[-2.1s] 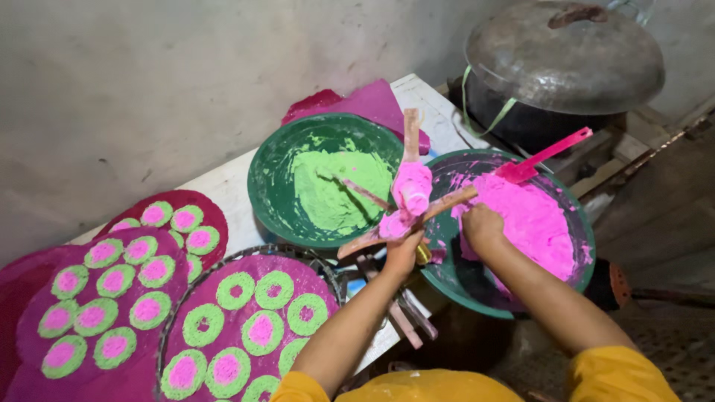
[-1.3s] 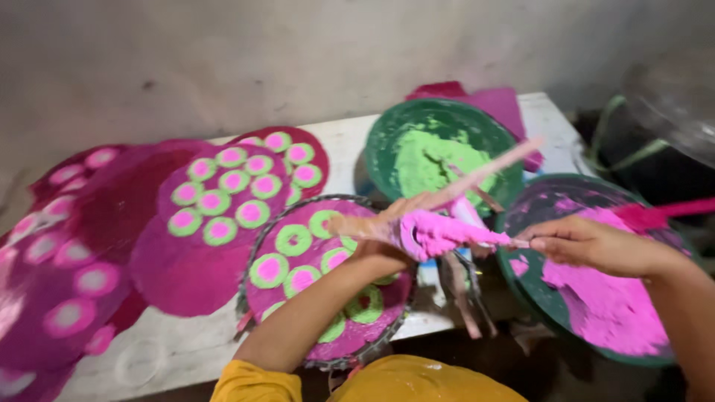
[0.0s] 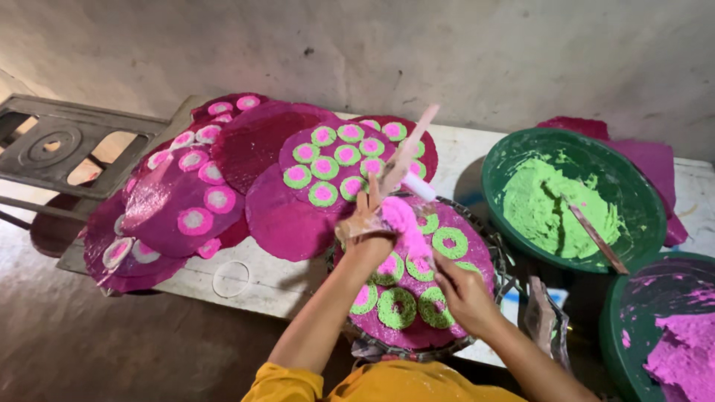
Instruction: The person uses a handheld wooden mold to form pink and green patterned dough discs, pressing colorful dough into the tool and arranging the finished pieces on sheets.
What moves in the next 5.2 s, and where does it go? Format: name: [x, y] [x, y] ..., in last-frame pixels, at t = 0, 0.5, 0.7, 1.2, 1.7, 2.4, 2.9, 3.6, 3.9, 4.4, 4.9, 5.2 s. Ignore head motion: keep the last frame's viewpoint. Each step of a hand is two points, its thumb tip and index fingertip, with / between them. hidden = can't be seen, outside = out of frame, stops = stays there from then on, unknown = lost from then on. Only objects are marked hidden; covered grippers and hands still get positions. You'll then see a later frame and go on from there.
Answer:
wooden dough press with brass nozzle (pink dough): [384, 208] [393, 228] [390, 247] [381, 237] [379, 232] [344, 205] [360, 196] [410, 223] [432, 206] [460, 208] [487, 247] [507, 291]
thin spatula with pink dough: [425, 257] [414, 241] [412, 265] [413, 238] [404, 239] [393, 271] [432, 245] [490, 214] [473, 232] [486, 239] [714, 374] [714, 374]
left hand: [408, 209]/[368, 175] [401, 239]/[428, 225] [393, 276]/[389, 249] [394, 270]/[387, 231] [388, 244]/[387, 205] [359, 211]/[340, 175] [370, 220]/[365, 203] [401, 259]/[409, 246] [440, 240]/[440, 230] [463, 237]/[462, 233] [471, 282]/[488, 267] [481, 326]/[494, 305]
right hand: [433, 272]/[430, 245] [443, 252]/[430, 246] [448, 276]/[430, 258] [426, 256]/[428, 251] [419, 252]/[414, 242] [416, 285]/[410, 261] [453, 268]/[450, 247] [509, 232]/[501, 214] [483, 251]/[476, 235] [494, 261]/[493, 248] [654, 297]/[690, 258] [601, 274]/[580, 212]

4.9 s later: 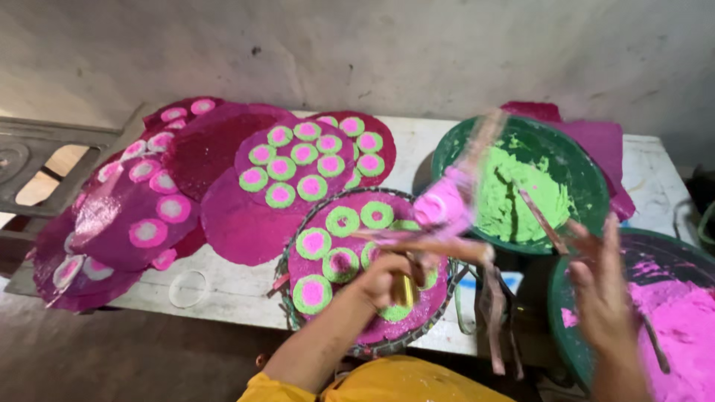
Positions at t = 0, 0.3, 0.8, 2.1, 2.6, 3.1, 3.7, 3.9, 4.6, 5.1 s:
wooden dough press with brass nozzle (pink dough): [430, 232] [442, 274] [356, 285] [372, 271] [410, 267] [413, 270] [445, 244] [440, 245] [423, 204] [403, 190]
left hand: [415, 268]/[434, 251] [426, 310]/[440, 288] [364, 299]/[362, 281] [281, 237]/[294, 233] [321, 222]/[333, 209] [338, 219]/[348, 212] [378, 191]/[385, 184] [379, 193]/[388, 187] [359, 160]/[371, 152] [343, 146]/[356, 137]
right hand: [578, 267]/[615, 227] [513, 251]/[500, 192] [375, 299]/[358, 248] [415, 276]/[422, 296] [470, 276]/[464, 300] [456, 287]/[464, 322] [488, 262]/[493, 294] [482, 261]/[489, 298] [462, 218]/[475, 248] [444, 203]/[455, 232]

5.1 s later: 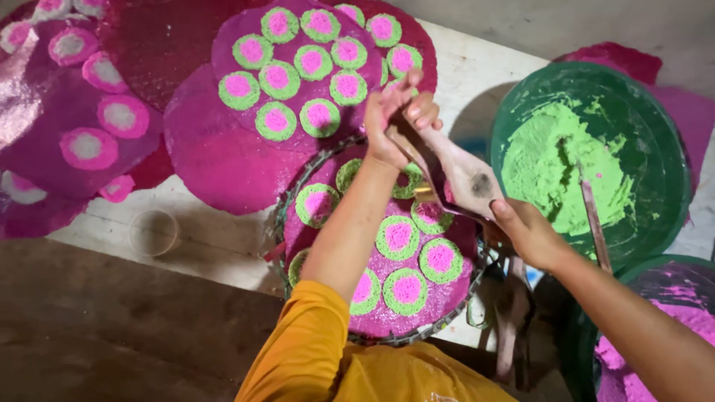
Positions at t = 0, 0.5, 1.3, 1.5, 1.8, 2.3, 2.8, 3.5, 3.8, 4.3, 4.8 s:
wooden dough press with brass nozzle (pink dough): [458, 179] [423, 139] [365, 127] [364, 133] [344, 135] [165, 243] [213, 231] [196, 233] stops
round magenta mesh sheet with ten dough discs: [382, 240] [382, 240] [382, 240] [382, 240] [382, 240] [382, 240] [382, 240] [376, 245] [381, 245] [379, 247] [338, 201]
left hand: [390, 92]/[412, 81] [350, 61]/[373, 51] [286, 47]/[311, 36] [285, 55]/[309, 46] [256, 29]/[290, 20] [187, 177]/[186, 154] [246, 174]/[224, 156] [297, 198]/[300, 188] [316, 170]/[315, 166] [323, 167]/[329, 158] [244, 145]/[260, 123]
right hand: [500, 201]/[495, 232] [466, 157]/[465, 188] [408, 148]/[416, 166] [406, 147]/[418, 180] [396, 151]/[397, 182] [350, 265]/[348, 224] [459, 259]/[470, 252] [463, 241]/[471, 241] [464, 242]/[478, 233] [467, 241]/[472, 237] [456, 140]/[465, 144]

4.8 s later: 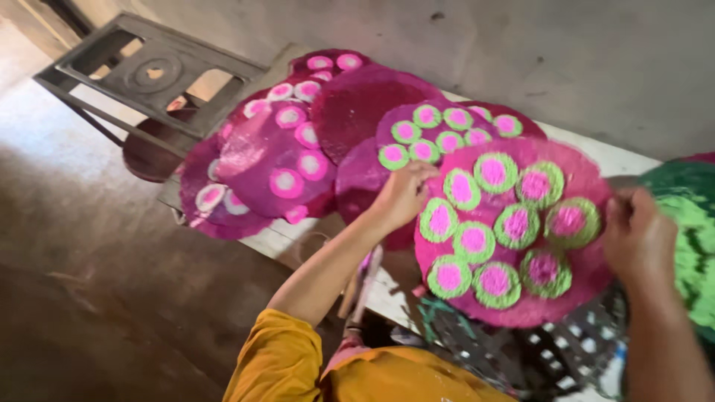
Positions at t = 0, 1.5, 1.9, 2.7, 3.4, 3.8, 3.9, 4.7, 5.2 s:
wooden dough press with brass nozzle (green dough): [659, 399] [659, 399] [659, 399] [659, 399] [659, 399] outside outside [679, 389] outside
round magenta mesh sheet with ten dough discs: [512, 231] [312, 170] [306, 175] stops
plain round crimson mesh sheet: [360, 112] [359, 100] [336, 24] [630, 257] [507, 306] stops
thin white ring: [316, 248] [316, 248] [316, 248] [316, 248] [316, 248] [316, 248] [295, 257] [444, 304] [485, 328]
left hand: [422, 188]/[438, 174] [327, 92]/[315, 87] outside [468, 200]/[468, 190] [399, 264]/[392, 243] [357, 299]/[355, 286] [325, 270]/[320, 260] [424, 289]/[420, 280] outside
right hand: [608, 200]/[615, 205] [544, 266]/[547, 265] [600, 329]/[600, 328] [589, 334]/[601, 317] [593, 396]/[645, 375] outside outside outside outside

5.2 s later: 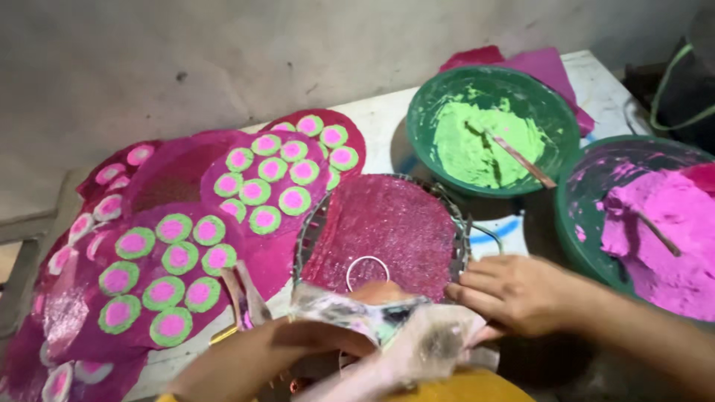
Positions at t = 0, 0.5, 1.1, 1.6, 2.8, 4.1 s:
wooden dough press with brass nozzle (green dough): [402, 335] [440, 347] [383, 225] [398, 218] [392, 185] [310, 190]
flat wooden spatula with green dough: [520, 160] [520, 160] [486, 115] [472, 114] [440, 160] [400, 166]
left hand: [416, 319]/[428, 284] [377, 321]/[393, 303] [387, 254]/[393, 254] [404, 241]/[404, 237] [398, 198]/[378, 176] [323, 215]/[319, 205]
right hand: [464, 335]/[452, 286] [542, 363]/[522, 352] [479, 142]/[486, 110] [499, 120]/[497, 119] [473, 151]/[455, 151] [423, 167]/[403, 153]

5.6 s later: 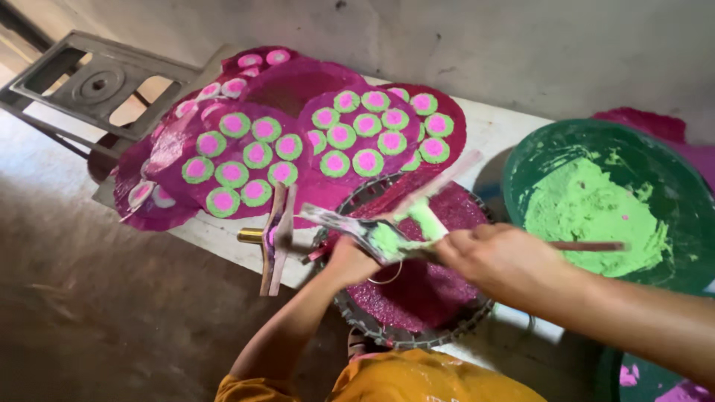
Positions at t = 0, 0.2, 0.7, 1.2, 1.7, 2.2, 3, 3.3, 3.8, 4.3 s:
wooden dough press with brass nozzle (green dough): [389, 231] [387, 232] [352, 207] [362, 190] [364, 193] [360, 255] [433, 252] [481, 248] [400, 290] [411, 262]
flat wooden spatula with green dough: [508, 246] [518, 235] [430, 221] [416, 217] [583, 183] [564, 225] stops
thin white ring: [383, 265] [383, 265] [383, 265] [383, 265] [383, 265] [383, 265] [380, 260] [387, 266] [346, 242] [346, 242]
left hand: [396, 251]/[391, 223] [392, 245]/[382, 216] [374, 207]/[354, 185] [376, 196]/[362, 173] [369, 223]/[373, 214] [359, 267]/[374, 251] [382, 245]/[378, 231] [374, 258]/[369, 248] [324, 218]/[363, 193] [320, 211]/[337, 204]
right hand: [471, 271]/[448, 246] [482, 255]/[457, 236] [449, 240]/[434, 212] [424, 230]/[416, 209] [538, 184]/[585, 140] [404, 265]/[419, 197] [442, 324]/[446, 282] [467, 319]/[464, 267] [468, 311]/[436, 338] [466, 273]/[474, 295]

